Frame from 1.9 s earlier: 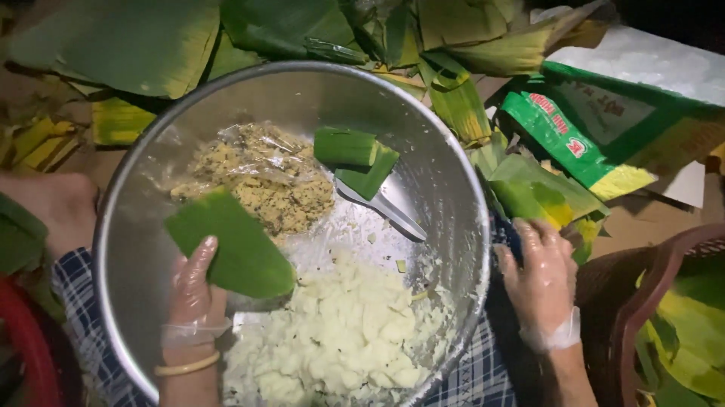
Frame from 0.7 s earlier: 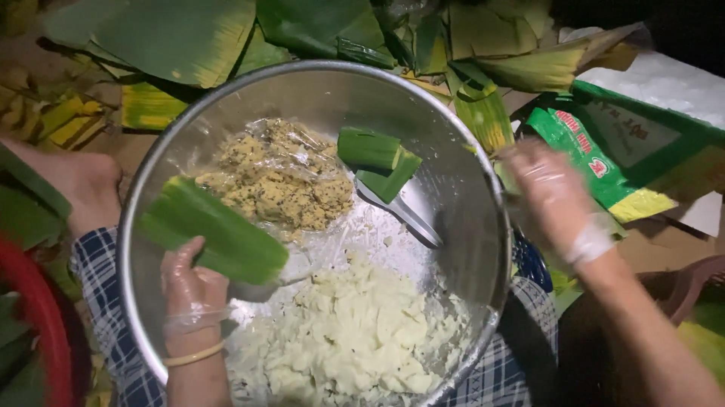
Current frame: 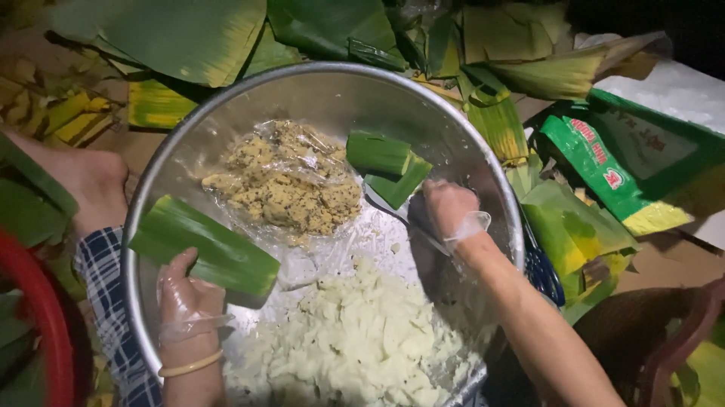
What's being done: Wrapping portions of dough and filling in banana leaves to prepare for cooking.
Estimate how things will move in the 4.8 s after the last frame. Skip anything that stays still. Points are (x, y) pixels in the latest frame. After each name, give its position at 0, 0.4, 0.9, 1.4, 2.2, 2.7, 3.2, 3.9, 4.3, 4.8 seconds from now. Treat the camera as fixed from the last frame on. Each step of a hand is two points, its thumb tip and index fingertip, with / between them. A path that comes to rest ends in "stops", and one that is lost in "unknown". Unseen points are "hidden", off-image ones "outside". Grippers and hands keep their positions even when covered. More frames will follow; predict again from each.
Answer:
portion of white dough: hidden hidden hidden hidden hidden hidden (349, 296) (342, 270) (336, 255) (332, 254)
left hand: (192, 255)/(181, 249) (206, 237)/(183, 238) (190, 236)/(157, 226) (183, 229)/(158, 221) (194, 251)/(181, 223) (278, 245)/(265, 225) (328, 239)/(354, 222) (335, 237)/(340, 222) (334, 234)/(337, 216) (328, 238)/(325, 223)
right hand: (436, 197)/(435, 192) (446, 184)/(443, 191) (450, 191)/(442, 192) (426, 187)/(425, 186) (329, 317)/(341, 306) (341, 354)/(326, 330) (349, 303)/(340, 277) (339, 265)/(334, 257) (337, 261)/(335, 250) (362, 255)/(352, 243)

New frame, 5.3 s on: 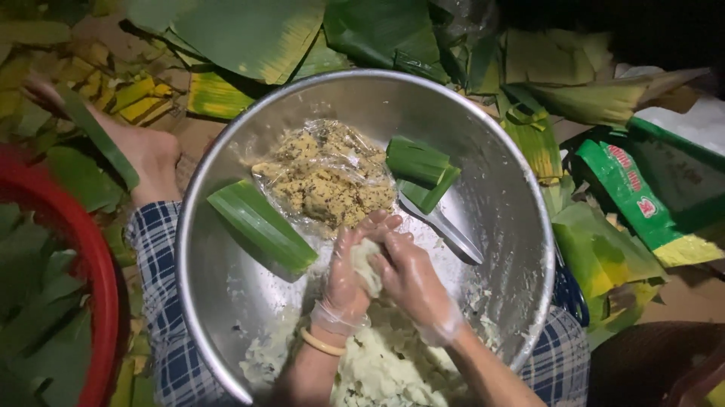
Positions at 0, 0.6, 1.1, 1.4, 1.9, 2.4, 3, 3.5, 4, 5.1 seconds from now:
portion of white dough: (366, 265) (372, 272) (371, 262) (381, 259) (371, 276) (376, 278) (408, 268) (370, 262) (376, 254) (379, 253)
left hand: (355, 229)/(386, 214) (351, 224)/(383, 213) (359, 224)/(395, 211) (360, 230)/(394, 219) (344, 224)/(379, 214) (362, 228)/(397, 220) (407, 277)/(417, 236) (374, 240)/(377, 230) (370, 235)/(382, 222) (384, 239)/(386, 225)
right hand: (373, 260)/(366, 236) (367, 270)/(364, 270) (358, 260)/(369, 264) (374, 261)/(370, 240) (369, 303)/(360, 270) (381, 290)/(375, 288) (420, 233)/(421, 194) (369, 267)/(366, 258) (386, 252)/(380, 246) (392, 247)/(390, 243)

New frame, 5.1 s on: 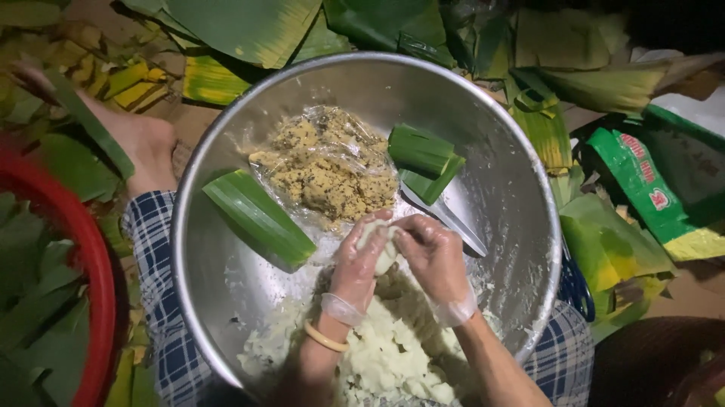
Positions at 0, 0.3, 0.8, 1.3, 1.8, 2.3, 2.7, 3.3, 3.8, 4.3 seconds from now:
portion of white dough: (378, 244) (357, 239) (350, 237) (347, 255) (363, 256) (359, 252) (366, 251) (389, 257) (374, 245) (347, 241)
left hand: (383, 230)/(385, 215) (369, 232)/(370, 210) (355, 225)/(360, 200) (324, 218)/(356, 190) (323, 211)/(358, 191) (341, 216)/(366, 194) (356, 222)/(378, 209) (384, 232)/(395, 205) (371, 223)/(383, 219) (353, 225)/(352, 211)
right hand: (391, 238)/(390, 234) (440, 228)/(430, 218) (355, 253)/(345, 229) (343, 246)/(349, 248) (361, 263)/(358, 252) (366, 275)/(357, 263) (374, 271)/(366, 250) (387, 266)/(394, 211) (397, 265)/(392, 247) (403, 294)/(396, 284)

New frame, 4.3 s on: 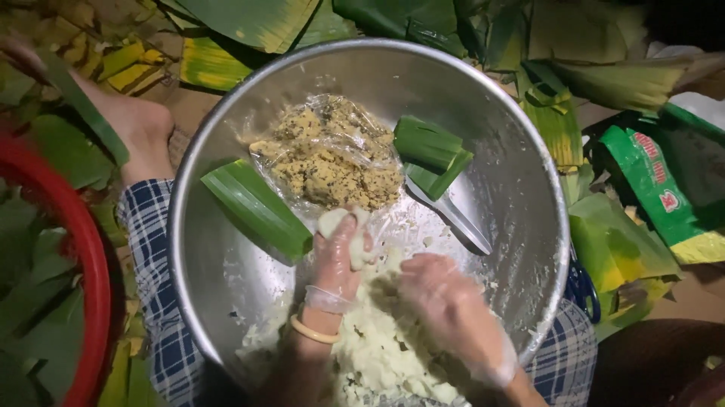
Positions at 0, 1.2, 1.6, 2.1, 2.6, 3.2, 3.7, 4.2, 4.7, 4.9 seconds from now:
portion of white dough: (350, 235) (376, 251) (396, 249) (377, 237) (359, 232) (367, 257) (387, 244) (400, 237) (380, 232) (376, 234)
left hand: (357, 219)/(356, 204) (358, 214)/(403, 201) (386, 218)/(409, 206) (371, 212)/(380, 205) (360, 210)/(364, 208) (368, 216)/(377, 193) (390, 233)/(398, 209) (407, 239)/(405, 204) (372, 218)/(383, 203) (375, 222)/(385, 203)
right hand: (407, 293)/(400, 281) (375, 256)/(369, 231) (386, 249)/(383, 227) (384, 263)/(390, 227) (409, 248)/(414, 208) (369, 249)/(370, 242) (381, 263)/(380, 225) (395, 248)/(396, 234) (371, 251)/(386, 223) (374, 244)/(381, 229)

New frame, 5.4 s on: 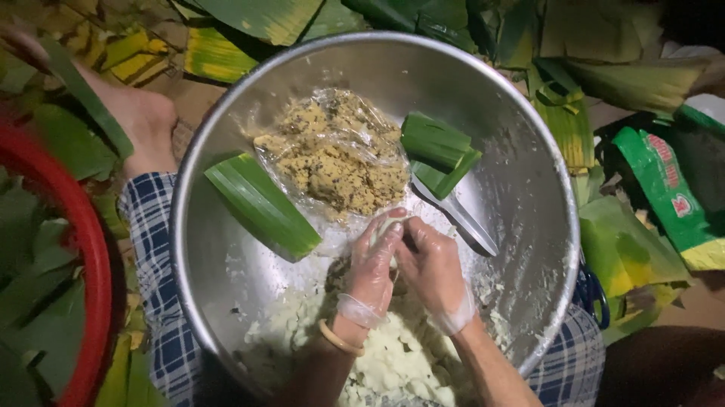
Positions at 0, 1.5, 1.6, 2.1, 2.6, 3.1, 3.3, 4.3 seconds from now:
portion of white dough: (391, 234) (294, 204) (295, 201) (308, 198) (322, 199) (356, 212) (334, 218) (337, 208)
pinch of yellow filling: hidden hidden hidden (357, 176) (323, 201) hidden hidden hidden
left hand: (399, 222)/(403, 205) (285, 182)/(290, 173) (287, 180)/(291, 170) (316, 189)/(312, 171) (294, 186)/(317, 170) (291, 173)/(313, 143) (305, 189)/(340, 163) (345, 191)/(340, 180)
right hand: (384, 243)/(394, 240) (342, 183)/(335, 164) (345, 184)/(339, 166) (350, 180)/(351, 169) (338, 215)/(332, 175) (362, 219)/(333, 186) (325, 230)/(310, 190) (344, 232)/(340, 219)

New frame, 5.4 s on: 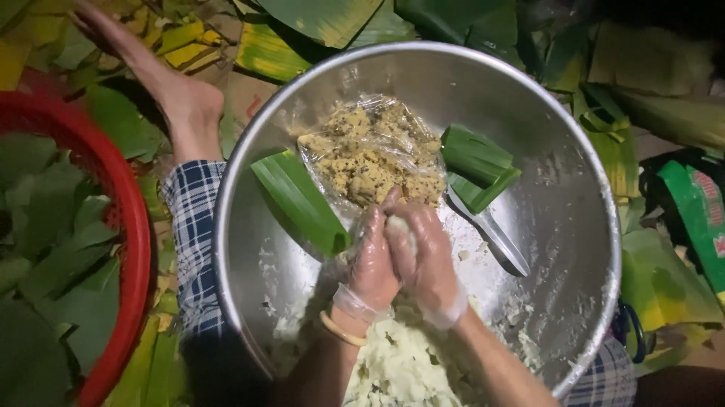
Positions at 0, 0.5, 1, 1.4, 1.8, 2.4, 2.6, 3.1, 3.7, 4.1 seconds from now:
small square banana leaf piece: (476, 155) (476, 155) (476, 155) (490, 169) (477, 258) (409, 238) (424, 244) (411, 219) (411, 246) (420, 239)
portion of white dough: (400, 233) (407, 283) (510, 316) (528, 312) (513, 307) (532, 294) (450, 255) (394, 237) (390, 253) (403, 229)
left hand: (377, 211)/(399, 194) (387, 222)/(415, 205) (453, 188)/(476, 170) (480, 193)/(480, 173) (482, 274)/(484, 244) (413, 247)/(411, 222) (427, 263)/(442, 229) (371, 208)/(393, 201) (392, 208)/(382, 196) (370, 201)/(403, 184)
right hand: (391, 228)/(386, 207) (395, 304)/(391, 257) (501, 323)/(496, 300) (511, 308)/(503, 315) (492, 296)/(486, 281) (519, 286)/(527, 256) (461, 262)/(457, 219) (416, 277)/(417, 221) (431, 265)/(447, 204) (404, 252)/(427, 220)

